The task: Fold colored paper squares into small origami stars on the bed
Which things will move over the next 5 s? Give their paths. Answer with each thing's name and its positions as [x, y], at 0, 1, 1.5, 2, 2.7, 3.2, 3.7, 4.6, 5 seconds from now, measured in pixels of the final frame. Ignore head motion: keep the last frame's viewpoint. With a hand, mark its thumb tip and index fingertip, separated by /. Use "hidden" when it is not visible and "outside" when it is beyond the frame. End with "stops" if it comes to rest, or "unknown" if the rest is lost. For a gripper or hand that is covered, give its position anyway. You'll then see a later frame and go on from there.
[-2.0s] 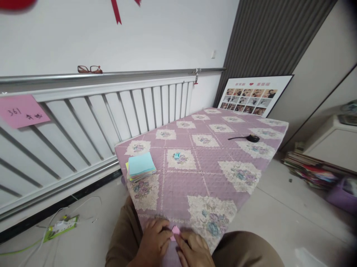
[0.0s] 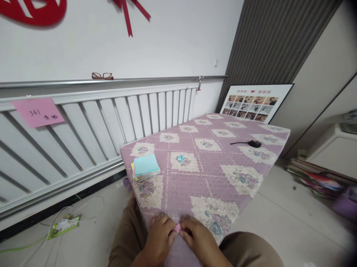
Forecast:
pink folded origami paper: [178, 228] [179, 224] [180, 216] [176, 219] [174, 224] [171, 226] [173, 225] [175, 226] [176, 229]
left hand: [174, 230]/[176, 232] [176, 226]/[182, 225] [176, 220]/[177, 216] [173, 219]/[177, 219] [174, 227]/[173, 215] [174, 230]/[173, 215] [173, 233]/[172, 213] [177, 233]/[175, 236] [176, 236]/[174, 238]
right hand: [184, 232]/[182, 232] [184, 222]/[181, 224] [181, 215]/[181, 222] [177, 219]/[178, 223] [176, 225]/[177, 228] [176, 227]/[175, 230] [175, 222]/[179, 231] [176, 219]/[178, 228] [177, 220]/[180, 233]

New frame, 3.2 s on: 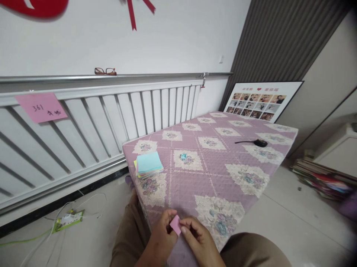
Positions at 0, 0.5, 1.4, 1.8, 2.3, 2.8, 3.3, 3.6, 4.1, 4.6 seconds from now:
pink folded origami paper: [176, 225] [178, 224] [180, 225] [181, 228] [177, 222] [178, 228] [179, 231] stops
left hand: [179, 229]/[177, 214] [178, 232]/[177, 212] [182, 232]/[180, 235] [181, 236]/[179, 238] [178, 230]/[175, 234] [177, 221]/[175, 226] [179, 222]/[176, 224] [178, 227]/[178, 230] [178, 232]/[179, 235] [177, 226]/[176, 231]
right hand: [181, 227]/[180, 230] [181, 222]/[184, 231] [182, 218]/[184, 228] [183, 219]/[185, 232] [182, 222]/[184, 232] [182, 225]/[186, 234] [180, 234]/[179, 236] [183, 229]/[182, 235] [184, 229]/[186, 237] [181, 224]/[186, 235]

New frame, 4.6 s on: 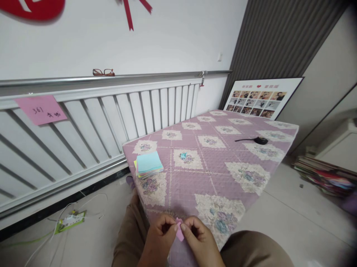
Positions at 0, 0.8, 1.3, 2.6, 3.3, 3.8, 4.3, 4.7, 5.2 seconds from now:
pink folded origami paper: [180, 230] [180, 227] [180, 230] [181, 224] [182, 214] [188, 207] [193, 193] [192, 196] [191, 202]
left hand: [177, 225]/[175, 230] [179, 227]/[178, 231] [178, 226]/[176, 234] [184, 230]/[181, 232] [181, 209]/[179, 213] [184, 211]/[186, 204] [191, 198]/[190, 199] [189, 197]/[190, 199] [190, 203]/[192, 204]
right hand: [181, 223]/[186, 233] [181, 221]/[182, 229] [181, 222]/[182, 230] [184, 217]/[183, 228] [191, 214]/[189, 213] [187, 206]/[192, 214] [195, 195]/[194, 200] [193, 197]/[192, 202] [196, 200]/[193, 204]

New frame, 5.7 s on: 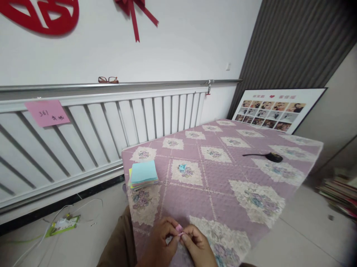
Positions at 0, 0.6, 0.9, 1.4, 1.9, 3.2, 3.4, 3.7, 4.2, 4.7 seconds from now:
left hand: [178, 234]/[179, 239] [177, 231]/[176, 236] [177, 228]/[174, 232] [182, 229]/[179, 237] [177, 230]/[177, 234] [172, 235]/[177, 234] [170, 235]/[176, 232] [172, 235]/[175, 238] [169, 230]/[172, 233] [167, 226]/[169, 229]
right hand: [182, 232]/[183, 239] [182, 230]/[183, 238] [180, 228]/[185, 238] [182, 228]/[184, 232] [180, 230]/[183, 240] [182, 234]/[180, 240] [182, 234]/[180, 240] [179, 234]/[178, 239] [183, 229]/[181, 237] [187, 228]/[188, 236]

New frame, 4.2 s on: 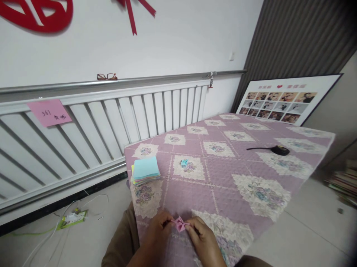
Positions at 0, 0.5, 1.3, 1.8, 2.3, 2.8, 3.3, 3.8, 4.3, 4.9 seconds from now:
pink folded origami paper: [180, 224] [180, 221] [183, 226] [184, 225] [182, 228] [181, 227] [186, 229] [186, 223] [179, 175] [179, 167]
left hand: [171, 223]/[174, 226] [170, 220]/[172, 222] [173, 224]/[179, 221] [177, 228]/[182, 231] [175, 229]/[180, 232] [174, 230]/[181, 229] [174, 229]/[181, 228] [173, 228]/[179, 230] [174, 176]/[176, 179] [178, 168]/[175, 165]
right hand: [185, 223]/[183, 230] [189, 221]/[190, 230] [191, 227]/[192, 231] [186, 226]/[183, 225] [188, 226]/[183, 227] [188, 224]/[181, 221] [196, 222]/[193, 219] [206, 205]/[204, 206] [207, 202]/[205, 197] [207, 203]/[204, 198]

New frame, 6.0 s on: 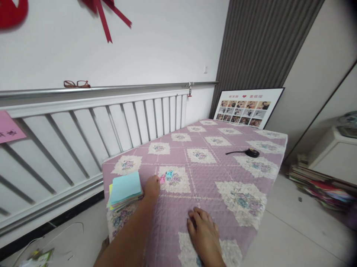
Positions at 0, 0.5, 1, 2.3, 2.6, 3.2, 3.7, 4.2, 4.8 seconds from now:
light blue paper square: [126, 187] [126, 187] [127, 184] [155, 263] outside [156, 264] stops
left hand: [161, 180]/[158, 177] [159, 188]/[162, 180] [132, 195]/[131, 189] outside outside outside outside outside outside

